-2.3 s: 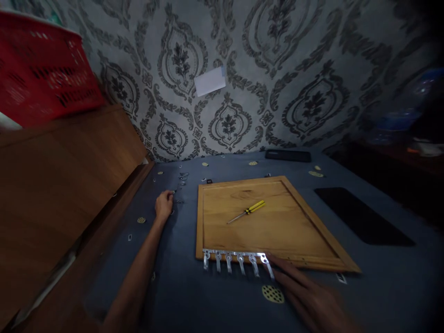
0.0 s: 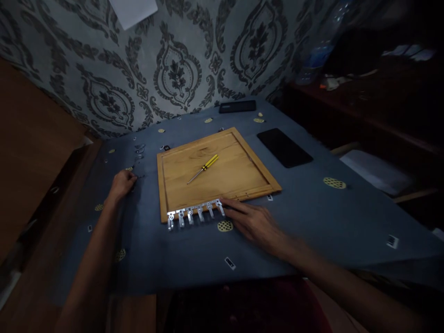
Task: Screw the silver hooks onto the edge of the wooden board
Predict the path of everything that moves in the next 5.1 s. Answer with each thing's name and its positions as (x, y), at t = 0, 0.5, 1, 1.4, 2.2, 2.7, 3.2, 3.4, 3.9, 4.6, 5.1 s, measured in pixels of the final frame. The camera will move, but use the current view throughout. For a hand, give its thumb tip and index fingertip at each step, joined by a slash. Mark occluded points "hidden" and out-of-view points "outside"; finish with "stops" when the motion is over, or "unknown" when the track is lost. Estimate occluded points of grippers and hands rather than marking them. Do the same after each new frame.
small metal screw: (137, 177) (134, 176) (175, 187) (218, 198) (219, 199) hidden hidden hidden hidden (218, 199) (220, 200)
left hand: (135, 178)/(134, 180) (135, 176)/(136, 177) (211, 199)/(208, 201) (216, 200)/(212, 202) (217, 202)/(212, 204) (212, 196)/(212, 198) (215, 200)/(219, 202) (214, 200)/(219, 203) (214, 200)/(220, 203) (216, 198)/(212, 200) (219, 198)/(213, 200)

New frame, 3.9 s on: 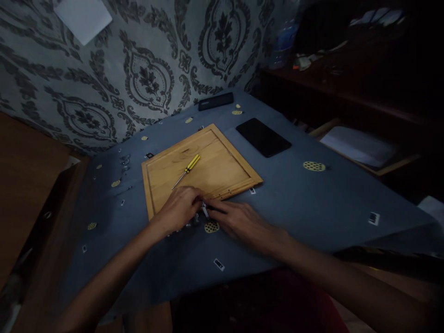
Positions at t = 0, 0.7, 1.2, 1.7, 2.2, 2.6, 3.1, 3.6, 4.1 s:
left hand: (198, 202)/(204, 204) (200, 199)/(196, 202) (203, 200)/(197, 202) (203, 200)/(198, 202) (204, 202)/(199, 204) (205, 199)/(199, 204) (205, 199)/(198, 205) (207, 199)/(197, 204) (204, 195)/(197, 200)

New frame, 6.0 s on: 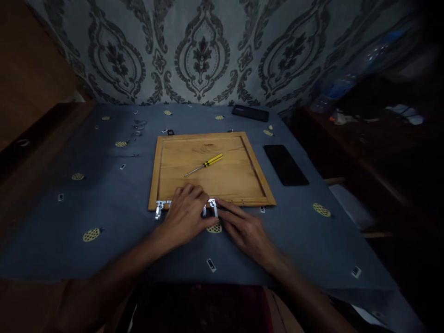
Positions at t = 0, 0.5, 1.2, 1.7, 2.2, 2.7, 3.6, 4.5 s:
yellow-handled screwdriver: (205, 165) (205, 165) (205, 165) (205, 165) (205, 165) (207, 163) (240, 181) (235, 182)
right hand: (226, 219)/(210, 211) (216, 201)/(209, 196) (214, 199)/(210, 199) (179, 253)/(166, 245) unknown

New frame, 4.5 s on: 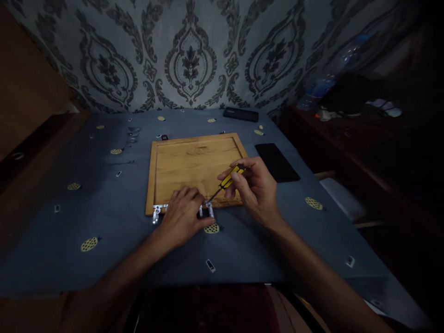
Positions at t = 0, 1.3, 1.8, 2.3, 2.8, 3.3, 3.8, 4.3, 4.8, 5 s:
yellow-handled screwdriver: (226, 182) (224, 185) (225, 186) (224, 186) (223, 187) (223, 186) (220, 185) stops
right hand: (231, 173)/(233, 168) (227, 179)/(230, 172) (228, 179)/(230, 172) (227, 180)/(226, 171) (225, 180)/(221, 168) (223, 181)/(221, 169) (227, 178)/(218, 170) (220, 185)/(216, 174) stops

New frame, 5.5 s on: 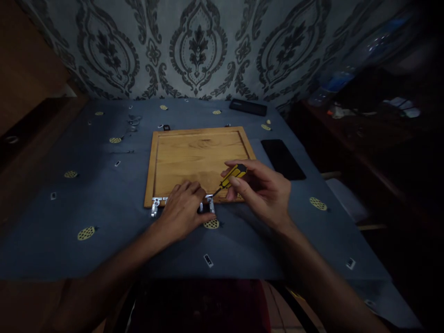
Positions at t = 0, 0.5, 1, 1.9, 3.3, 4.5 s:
yellow-handled screwdriver: (228, 181) (227, 181) (225, 181) (223, 181) (224, 180) (209, 177)
right hand: (226, 176)/(222, 165) (227, 177)/(223, 168) (224, 180)/(223, 168) (221, 181)/(218, 173) (217, 182)/(229, 178) (203, 180)/(199, 170)

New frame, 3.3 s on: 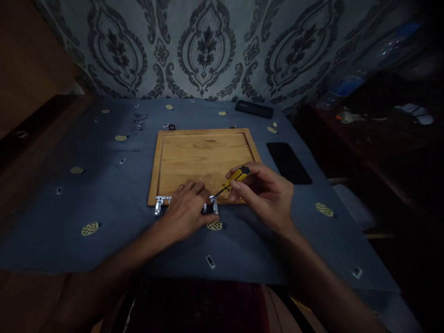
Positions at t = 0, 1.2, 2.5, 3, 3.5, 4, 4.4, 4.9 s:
yellow-handled screwdriver: (231, 181) (216, 178) (225, 175) (221, 174) (215, 172) (215, 171) stops
right hand: (224, 183)/(236, 180) (210, 181)/(206, 170) (217, 173)/(227, 172) (210, 174)/(219, 169) (207, 174)/(211, 169) (210, 170)/(207, 166) (208, 167)/(211, 163) (208, 165)/(214, 159)

